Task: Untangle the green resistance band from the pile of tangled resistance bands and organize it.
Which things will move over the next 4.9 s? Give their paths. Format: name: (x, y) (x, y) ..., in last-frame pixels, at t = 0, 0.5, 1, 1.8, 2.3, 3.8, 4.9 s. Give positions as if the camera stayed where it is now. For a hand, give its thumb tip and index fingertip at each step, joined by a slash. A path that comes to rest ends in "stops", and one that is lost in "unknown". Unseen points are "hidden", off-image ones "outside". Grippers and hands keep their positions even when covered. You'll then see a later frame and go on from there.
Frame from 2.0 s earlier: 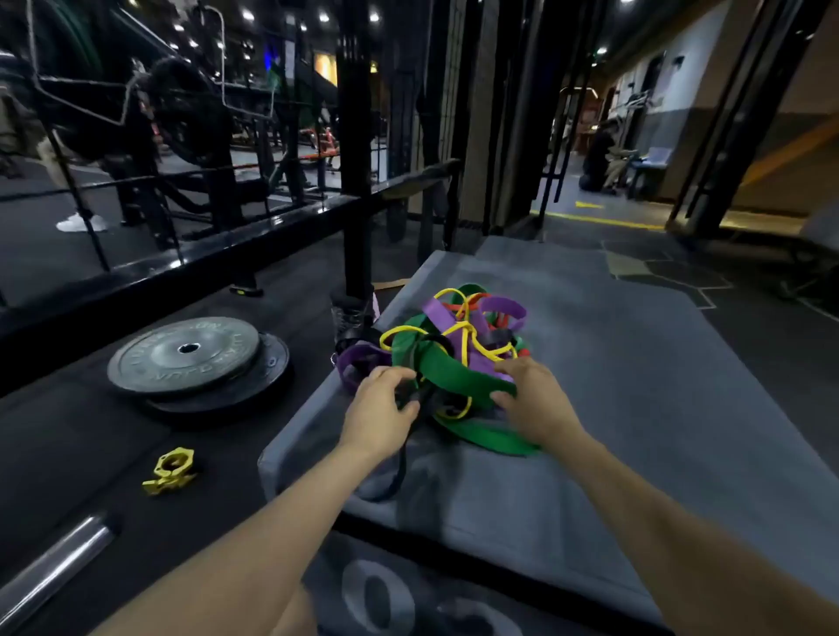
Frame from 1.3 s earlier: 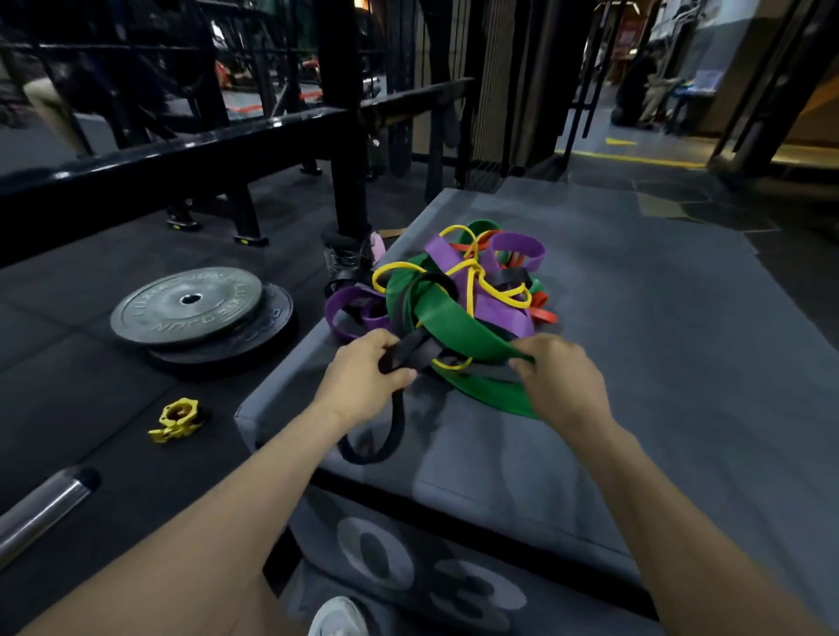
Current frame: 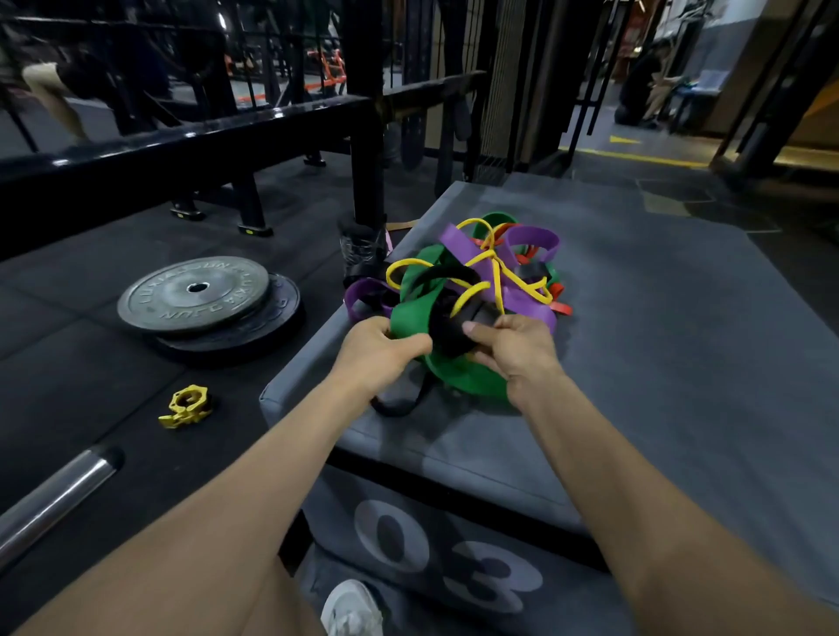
green resistance band: (417, 317) (423, 334) (479, 330) (446, 333) (432, 303) (432, 303) (439, 320)
black resistance band: (448, 334) (491, 340) (543, 314) (548, 361) (515, 408) (378, 433) (426, 470)
yellow resistance band: (485, 265) (485, 265) (485, 265) (485, 265) (487, 282) (460, 311) (498, 292)
left hand: (433, 343)/(420, 347) (441, 357)/(417, 342) (479, 369)/(448, 282) (458, 371)/(433, 314) (476, 360)/(477, 343) (387, 354)/(366, 391) (391, 402)/(361, 410)
right hand: (463, 327)/(492, 330) (533, 286)/(534, 297) (573, 306)/(567, 293) (529, 332)/(535, 322) (527, 349)/(528, 337) (474, 328)/(473, 329) (507, 361)/(505, 350)

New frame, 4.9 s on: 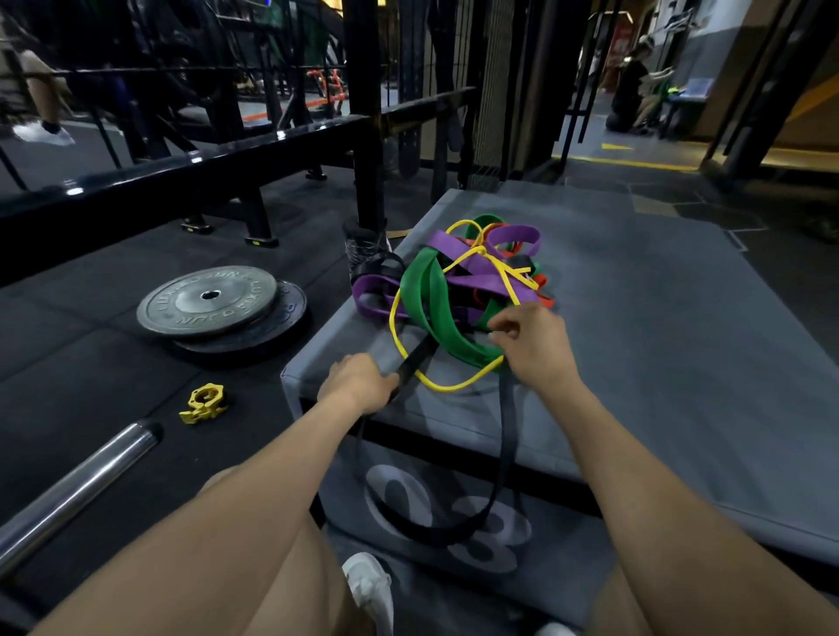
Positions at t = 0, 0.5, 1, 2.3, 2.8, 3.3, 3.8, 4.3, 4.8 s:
green resistance band: (433, 299) (441, 296) (441, 296) (476, 315) (509, 311) (501, 316) (458, 292) (460, 245) (457, 342)
black resistance band: (426, 433) (460, 426) (483, 411) (527, 376) (558, 352) (553, 358) (528, 311) (558, 336) (536, 365)
left hand: (394, 375)/(368, 384) (443, 357)/(463, 343) (471, 372)/(476, 341) (443, 315)/(451, 313) (495, 326)/(488, 311) (465, 312)/(463, 297) (407, 286)/(401, 269) (425, 256)/(413, 253) (416, 324)/(425, 315)
right hand: (492, 333)/(490, 324) (488, 391)/(535, 391) (469, 397)/(502, 400) (537, 333)/(546, 341) (600, 323)/(579, 313) (577, 330)/(562, 323) (583, 308)/(569, 304) (604, 339)/(591, 337) (532, 302)/(528, 282)

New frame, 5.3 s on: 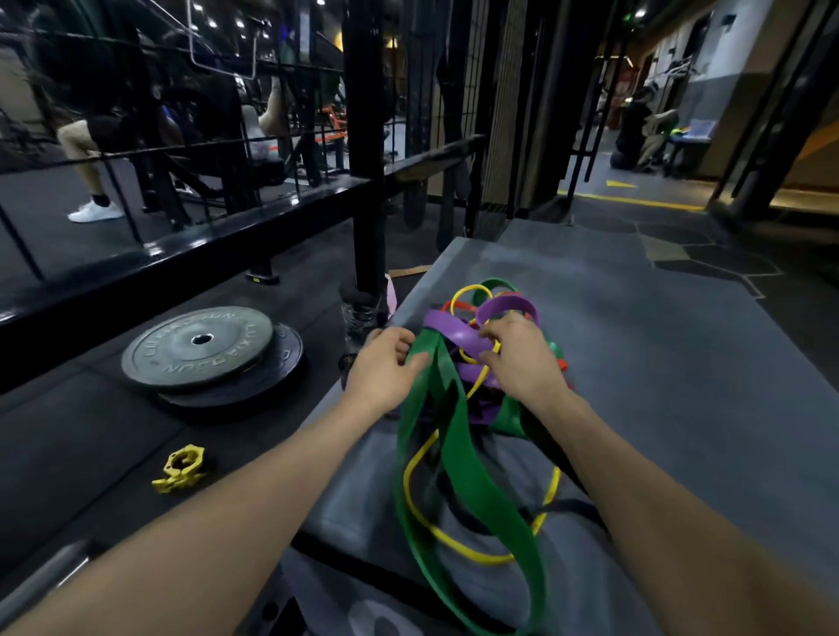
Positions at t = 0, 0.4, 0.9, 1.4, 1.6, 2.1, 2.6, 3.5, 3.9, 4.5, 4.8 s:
green resistance band: (452, 433) (443, 412) (436, 384) (447, 383) (458, 414) (450, 398) (431, 352) (543, 221) (608, 138) (543, 283) (536, 276)
purple resistance band: (465, 338) (478, 353) (483, 336) (483, 324) (485, 336) (506, 371) (513, 379) (620, 389) stops
left hand: (424, 354)/(412, 341) (453, 348)/(432, 342) (446, 312)/(440, 328) (469, 320)/(461, 298) (483, 360)/(482, 333) (457, 332)/(423, 324) (447, 321)/(437, 301) (548, 164)/(573, 128) (602, 67)/(600, 12) (553, 192)/(580, 168) (550, 162)/(591, 143)
right hand: (484, 351)/(480, 331) (456, 334)/(465, 321) (459, 338)/(444, 336) (483, 261)/(477, 259) (466, 292)/(471, 314) (517, 360)/(515, 354) (520, 366)/(523, 360) (551, 217)/(564, 227) (688, 16)/(675, 36) (590, 258)/(592, 243) (540, 303)/(547, 253)

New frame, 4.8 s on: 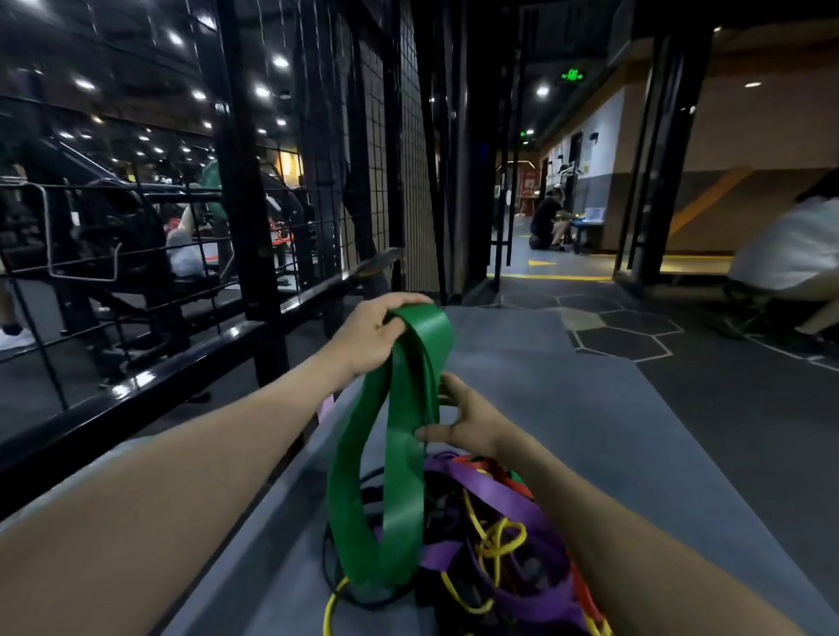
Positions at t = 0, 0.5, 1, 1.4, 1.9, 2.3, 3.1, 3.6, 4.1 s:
green resistance band: (406, 413) (416, 352) (479, 422) (500, 417) (503, 433) (522, 437) (535, 439) (517, 438) (513, 440)
purple resistance band: (492, 525) (492, 525) (492, 525) (492, 525) (502, 539) (461, 544) (511, 551) (477, 535) (477, 532)
left hand: (399, 317)/(431, 299) (371, 268)/(370, 268) (459, 386)/(451, 363) (490, 468)/(476, 443) (467, 490)/(453, 475) (431, 500)/(425, 475) (514, 510)/(475, 500) (442, 449)/(441, 442) (443, 471)/(427, 483)
right hand: (415, 437)/(422, 383) (469, 334)/(477, 341) (515, 388)/(540, 406) (506, 450)/(519, 457) (528, 457)/(539, 473) (588, 458)/(593, 481) (643, 476)/(644, 501) (592, 465)/(607, 461) (514, 504)/(506, 504)

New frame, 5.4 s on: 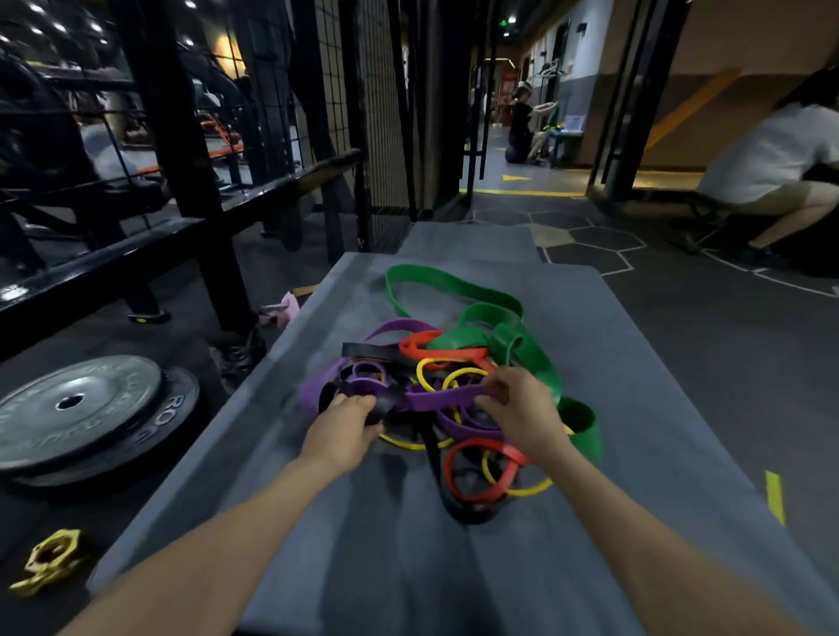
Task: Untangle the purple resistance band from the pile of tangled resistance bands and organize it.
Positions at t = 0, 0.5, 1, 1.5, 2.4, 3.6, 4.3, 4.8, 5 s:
purple resistance band: (433, 396) (389, 371) (394, 376) (364, 380) (373, 424) (387, 445) (388, 447) (408, 408) (417, 377)
black resistance band: (393, 407) (260, 383) (189, 402) (244, 418) (265, 420) (272, 424) stops
left hand: (382, 423)/(373, 409) (235, 325)/(232, 339) (182, 333)/(187, 379) (246, 413)/(214, 373) (278, 421)/(280, 404) (379, 418)/(356, 427) (380, 389)/(386, 400) (409, 392)/(420, 395) (430, 333)/(438, 357)
right hand: (478, 398)/(483, 386) (400, 449)/(409, 428) (342, 428)/(346, 414) (365, 411)/(372, 353) (374, 457)/(378, 452) (412, 429)/(385, 419) (406, 516)/(415, 390) (440, 387)/(435, 380) (431, 360)/(443, 349)

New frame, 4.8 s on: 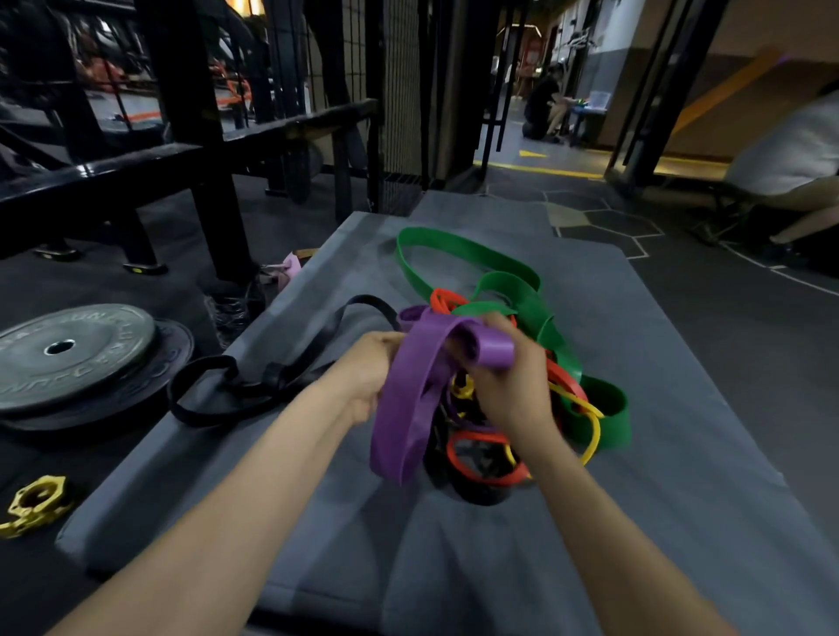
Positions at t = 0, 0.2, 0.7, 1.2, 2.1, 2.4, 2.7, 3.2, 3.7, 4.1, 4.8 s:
purple resistance band: (422, 374) (436, 339) (517, 330) (545, 375) (535, 352) (529, 338) (539, 328) (552, 353) (543, 364) stops
black resistance band: (278, 378) (278, 378) (285, 380) (327, 385) (336, 376) (349, 355) (340, 348) (334, 390) (329, 385) (334, 406) (346, 396)
yellow resistance band: (557, 407) (557, 407) (557, 407) (557, 407) (557, 407) (557, 407) (557, 407) (557, 407) (474, 379) (458, 395) (485, 391)
left hand: (425, 356)/(438, 360) (455, 291)/(463, 318) (490, 258)/(498, 277) (427, 402)/(402, 380) (389, 364)/(392, 350) (344, 342)/(350, 322) (296, 338)/(294, 315) (418, 393)/(433, 381) (309, 383)/(302, 398) (327, 413)/(322, 411) (362, 410)/(363, 372)
right hand: (462, 352)/(460, 343) (455, 321)/(469, 310) (493, 301)/(502, 297) (613, 344)/(691, 367) (522, 355)/(529, 347) (543, 343)/(545, 343) (574, 342)/(575, 349) (557, 381)/(561, 355) (427, 420)/(419, 386) (379, 407)/(400, 411) (548, 365)/(552, 382)

